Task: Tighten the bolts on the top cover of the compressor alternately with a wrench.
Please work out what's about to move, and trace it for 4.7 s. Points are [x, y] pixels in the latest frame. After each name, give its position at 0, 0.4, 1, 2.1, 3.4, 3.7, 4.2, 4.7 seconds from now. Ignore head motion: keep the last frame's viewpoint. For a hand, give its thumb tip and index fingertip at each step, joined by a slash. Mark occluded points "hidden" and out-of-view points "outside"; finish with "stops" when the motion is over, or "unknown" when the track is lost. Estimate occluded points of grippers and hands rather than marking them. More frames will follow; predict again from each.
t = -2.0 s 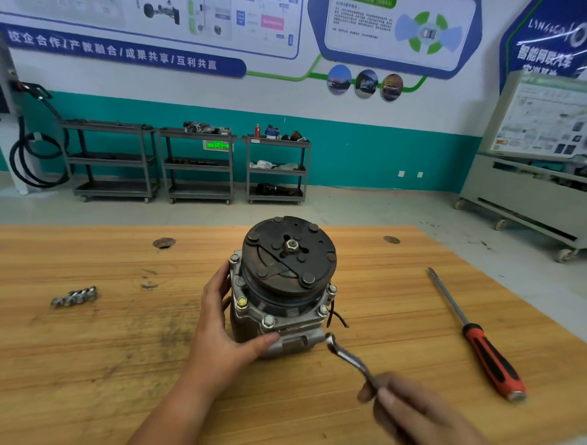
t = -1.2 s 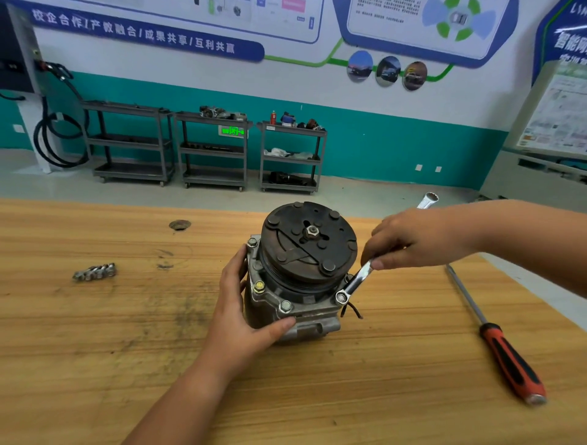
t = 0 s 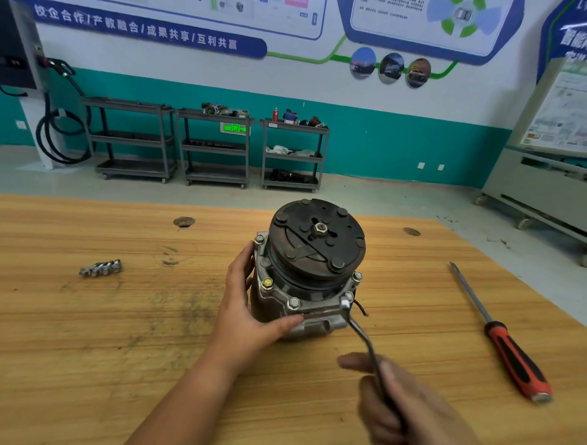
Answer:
silver offset ring wrench: [381, 381] [425, 280] [401, 246] [317, 373] [402, 251] [447, 356] [391, 374] [300, 378]
right hand: [353, 372]/[328, 379] [409, 286]/[395, 297] [373, 266]/[367, 273] [334, 319]/[309, 353] [369, 267]/[362, 270] [382, 314]/[402, 343] [367, 313]/[361, 344] [345, 302]/[318, 323]

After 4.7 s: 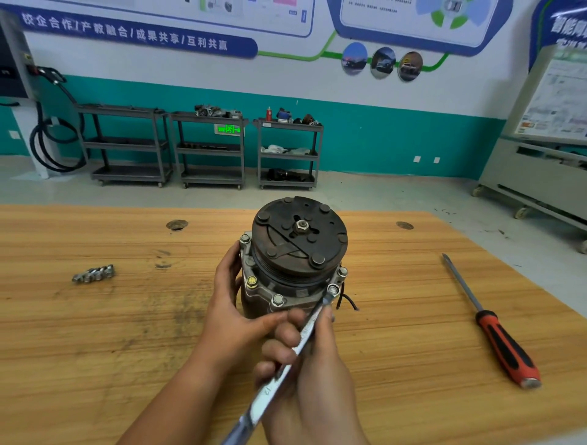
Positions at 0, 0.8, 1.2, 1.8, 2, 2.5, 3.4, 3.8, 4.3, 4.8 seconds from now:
silver offset ring wrench: [283, 372] [396, 341] [419, 234] [428, 278] [426, 318] [343, 345] [425, 266] [392, 249] [424, 350] [324, 379]
left hand: [290, 320]/[246, 241] [296, 329]/[242, 243] [290, 322]/[242, 240] [292, 327]/[244, 235] [292, 327]/[242, 235] [292, 327]/[245, 238] [299, 316]/[244, 236] [292, 317]/[244, 239] [302, 323]/[241, 238] [301, 324]/[246, 240]
right hand: [328, 297]/[298, 318] [386, 304]/[368, 326] [378, 245]/[406, 253] [374, 266]/[405, 287] [376, 282]/[396, 311] [344, 280]/[333, 303] [395, 264]/[371, 275] [366, 263]/[357, 270] [366, 308]/[384, 334] [341, 302]/[329, 315]

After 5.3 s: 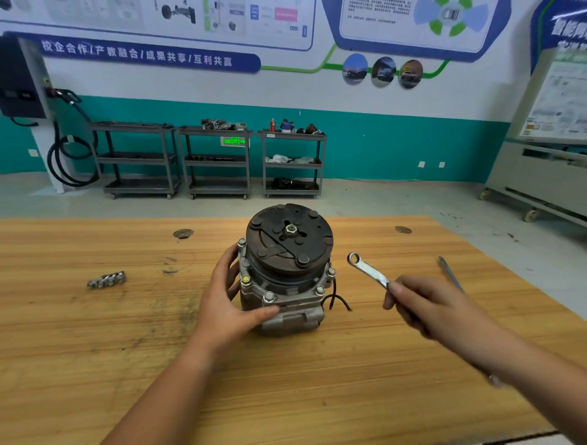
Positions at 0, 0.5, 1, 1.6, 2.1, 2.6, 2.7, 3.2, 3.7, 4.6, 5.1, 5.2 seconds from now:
silver offset ring wrench: [415, 312] [397, 243] [403, 307] [335, 343] [385, 390] [393, 257] [388, 252] [407, 283] [415, 294] [362, 267] [394, 332] [375, 353]
metal compressor with black pulley: [285, 271] [286, 271] [285, 270] [285, 269] [283, 271] [282, 270] [282, 270] [283, 269] [282, 270] [276, 277] stops
left hand: [287, 315]/[242, 243] [278, 312]/[241, 241] [290, 312]/[236, 242] [285, 310]/[237, 245] [291, 317]/[239, 245] [291, 317]/[236, 245] [290, 318]/[236, 245] [292, 322]/[237, 246] [312, 313]/[233, 257] [237, 239]/[261, 229] [231, 242]/[255, 233] [231, 241]/[257, 232]
right hand: [385, 285]/[382, 309] [351, 252]/[368, 266] [349, 272]/[373, 297] [328, 278]/[319, 294] [361, 373]/[345, 378] [359, 267]/[350, 269] [355, 264]/[345, 266] [353, 283]/[366, 306] [367, 303]/[380, 310] [334, 283]/[342, 288] [340, 297]/[363, 329] [330, 306]/[350, 337]

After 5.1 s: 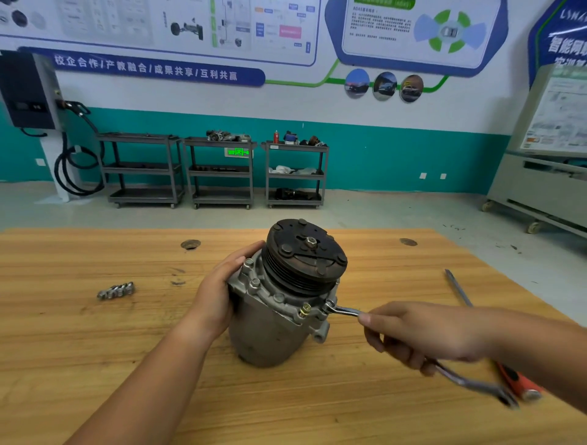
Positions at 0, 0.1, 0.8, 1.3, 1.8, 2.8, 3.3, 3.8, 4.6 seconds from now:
silver offset ring wrench: [408, 347] [391, 368] [379, 400] [401, 301] [373, 275] [291, 378] [419, 338] [385, 281] [321, 361]
left hand: [243, 255]/[268, 246] [244, 254]/[269, 245] [237, 284]/[239, 261] [241, 284]/[239, 262] [241, 286]/[240, 261] [245, 288]/[245, 264] stops
right hand: [353, 311]/[377, 344] [344, 320]/[366, 352] [358, 418]/[355, 411] [376, 307]/[359, 306] [357, 285]/[345, 289] [312, 346]/[290, 342] [398, 336]/[375, 314] [365, 286]/[343, 282] [322, 317]/[309, 327]

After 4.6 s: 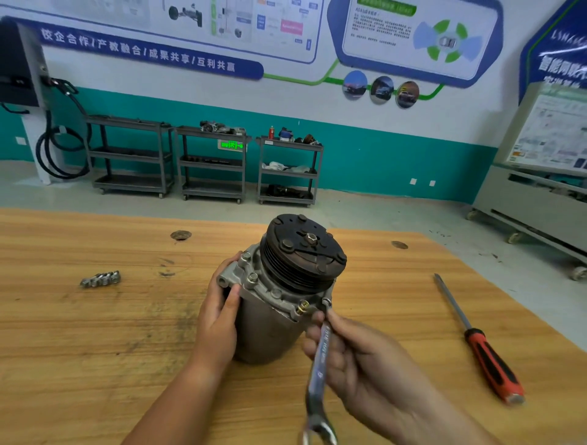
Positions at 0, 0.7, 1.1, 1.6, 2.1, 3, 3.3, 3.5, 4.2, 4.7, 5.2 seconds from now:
silver offset ring wrench: [320, 360] [392, 409] [410, 306] [395, 288] [301, 372] [405, 315] [377, 276] [364, 273] [365, 390] [403, 311] [400, 314]
right hand: [322, 315]/[309, 324] [382, 420]/[365, 422] [386, 300]/[371, 316] [362, 289]/[349, 300] [312, 327]/[296, 338] [370, 308]/[357, 313] [357, 284]/[345, 286] [345, 277]/[343, 290] [354, 387]/[336, 368] [377, 308]/[353, 301] [370, 303]/[353, 314]

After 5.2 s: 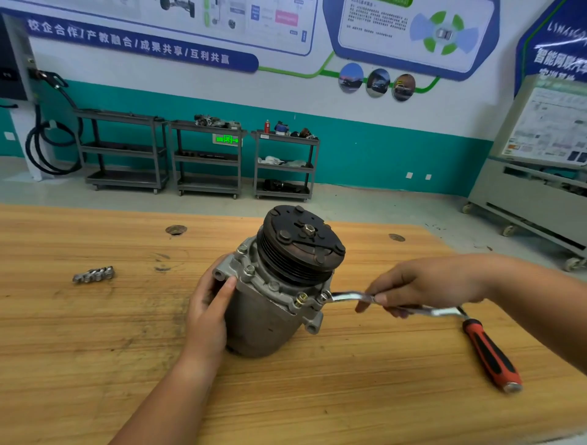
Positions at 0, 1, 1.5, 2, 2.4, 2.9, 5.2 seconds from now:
silver offset ring wrench: [399, 305] [333, 376] [405, 290] [369, 269] [361, 364] [297, 368] [268, 387]
left hand: [232, 277]/[235, 257] [234, 279]/[233, 257] [260, 308]/[232, 248] [279, 329]/[234, 248] [276, 331]/[235, 251] [302, 342]/[219, 257] [296, 336]/[239, 242]
right hand: [369, 295]/[352, 306] [313, 382]/[287, 369] [377, 292]/[364, 291] [354, 275]/[339, 282] [333, 328]/[339, 347] [301, 356]/[288, 334] [273, 414]/[244, 403]

